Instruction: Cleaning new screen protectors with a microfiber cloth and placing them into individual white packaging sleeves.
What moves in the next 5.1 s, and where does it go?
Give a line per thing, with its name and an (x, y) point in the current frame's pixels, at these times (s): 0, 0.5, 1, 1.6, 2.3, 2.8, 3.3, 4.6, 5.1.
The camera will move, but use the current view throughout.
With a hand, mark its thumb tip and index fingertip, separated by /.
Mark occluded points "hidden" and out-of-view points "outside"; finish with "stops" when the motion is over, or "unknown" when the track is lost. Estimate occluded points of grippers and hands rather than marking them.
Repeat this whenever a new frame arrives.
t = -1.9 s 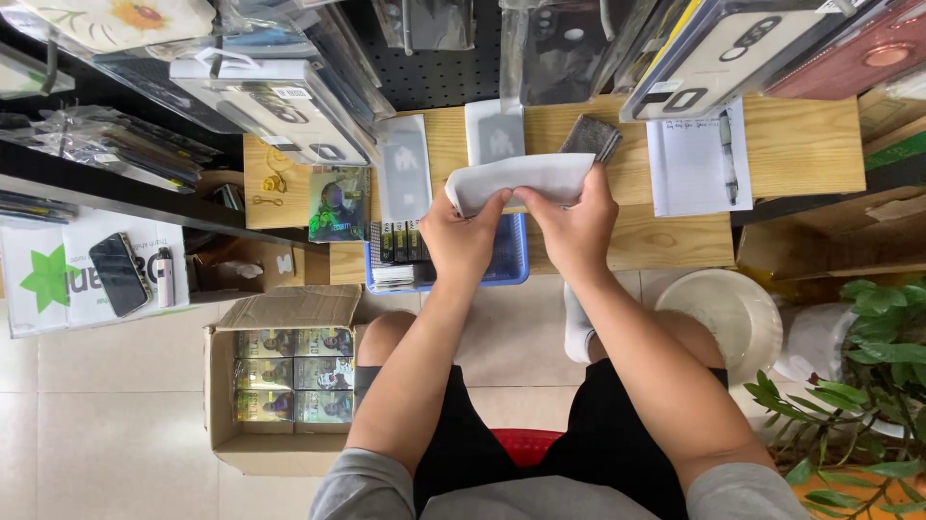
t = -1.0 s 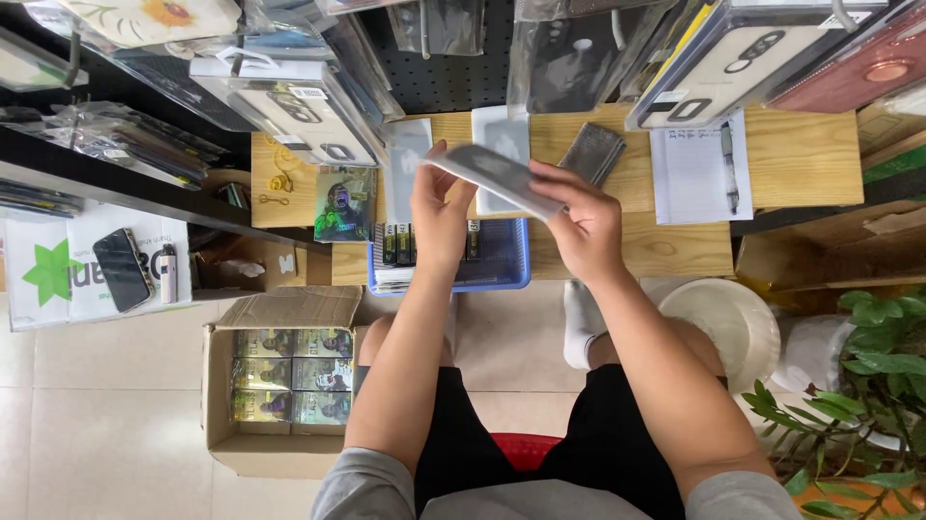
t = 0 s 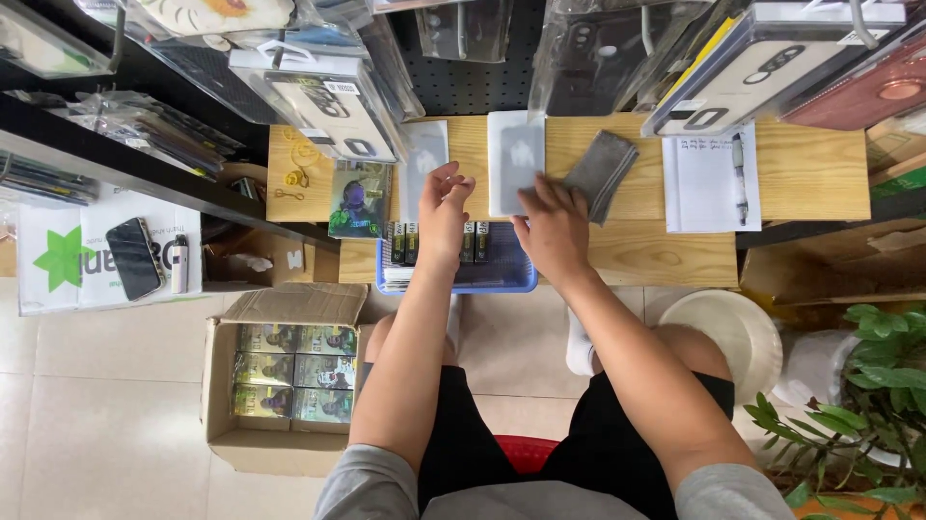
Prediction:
white sleeve with screen protector: (422, 166) (424, 171) (440, 176) (501, 184) (455, 189) (464, 192) stops
gray microfiber cloth: (599, 173) (599, 173) (599, 173) (599, 173) (596, 177) (575, 202) (557, 215) (554, 455) outside
left hand: (470, 182)/(458, 167) (431, 204)/(423, 220) (448, 205)/(446, 213) (474, 210)/(465, 213) (437, 185)/(436, 177) (515, 199)/(513, 179) (529, 215)/(528, 178) (462, 365)/(463, 365) (485, 417)/(478, 420)
right hand: (513, 219)/(518, 195) (526, 208)/(531, 198) (525, 212)/(530, 207) (505, 212)/(500, 219) (574, 220)/(585, 190) (595, 188)/(594, 194) (602, 184)/(593, 195) (662, 345)/(650, 353) (567, 386)/(542, 404)

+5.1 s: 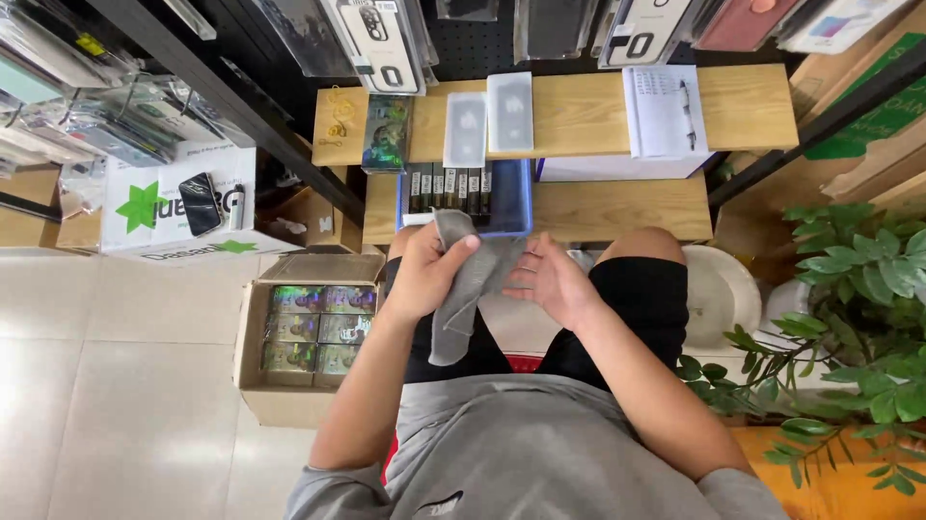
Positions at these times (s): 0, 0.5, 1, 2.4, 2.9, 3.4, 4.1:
gray microfiber cloth: (467, 282) (485, 299) (519, 297) (533, 143) (576, 91) (538, 204) (516, 271)
left hand: (475, 240)/(470, 246) (446, 247)/(444, 253) (456, 280)/(474, 280) (341, 77)/(317, 126) outside/(223, 28) unknown
right hand: (544, 233)/(524, 254) (552, 278)/(545, 272) (586, 267)/(579, 250) (763, 44)/(761, 96) unknown

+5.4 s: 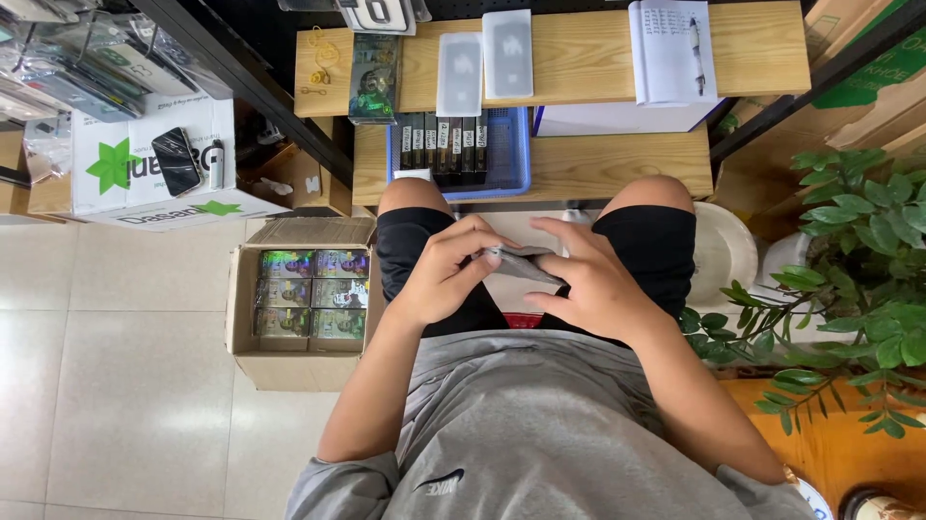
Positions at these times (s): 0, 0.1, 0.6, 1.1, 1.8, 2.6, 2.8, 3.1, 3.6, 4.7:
gray microfiber cloth: (524, 264) (511, 258) (517, 263) (517, 271) (517, 275) (505, 257) (511, 278) (518, 262) (514, 264) (526, 262)
left hand: (496, 250)/(513, 245) (484, 240)/(491, 238) (468, 240)/(468, 239) (477, 256)/(477, 255) (493, 277)/(500, 265) (504, 265)/(505, 264) (507, 264)/(512, 276) (518, 270)/(519, 273) (431, 234)/(437, 234) (378, 242)/(364, 249)
right hand: (532, 291)/(546, 272) (536, 290)/(555, 278) (559, 268)/(570, 260) (563, 272)/(602, 279) (524, 282)/(520, 257) (507, 288)/(513, 255) (518, 281)/(514, 264) (516, 289)/(515, 285) (588, 241)/(577, 241) (701, 245)/(679, 231)

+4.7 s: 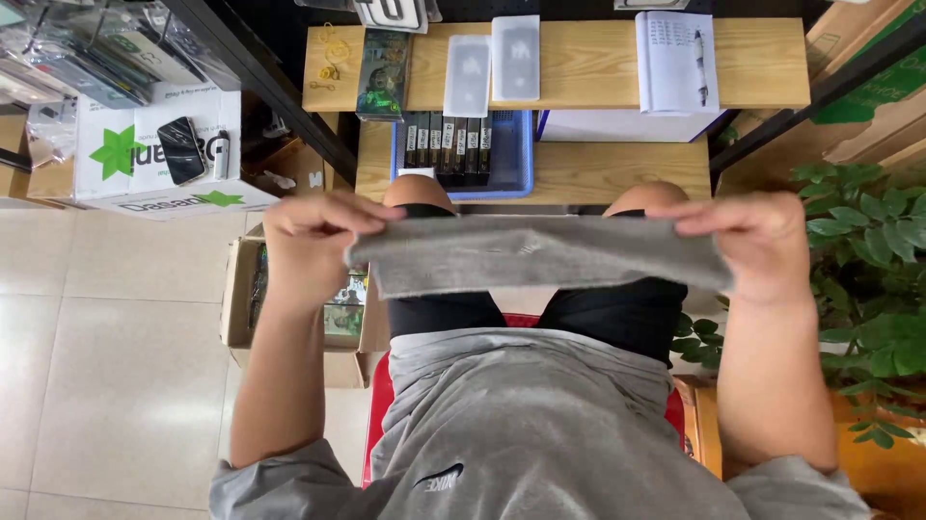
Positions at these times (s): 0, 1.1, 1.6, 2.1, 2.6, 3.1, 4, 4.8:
gray microfiber cloth: (535, 254) (584, 233) (617, 208) (654, 176) (588, 198) (538, 207) (527, 253) (519, 244)
left hand: (390, 229)/(376, 235) (558, 248)/(591, 191) (493, 308)/(520, 233) (445, 228)/(453, 204) (372, 195)/(372, 192) (414, 210)/(387, 181) (531, 251)/(519, 245) (517, 264)/(505, 239)
right hand: (707, 243)/(686, 230) (741, 152)/(660, 186) (781, 121)/(697, 150) (808, 81)/(808, 82) (806, 142)/(790, 149) (651, 203)/(674, 181) (532, 259)/(542, 236) (533, 283)/(534, 248)

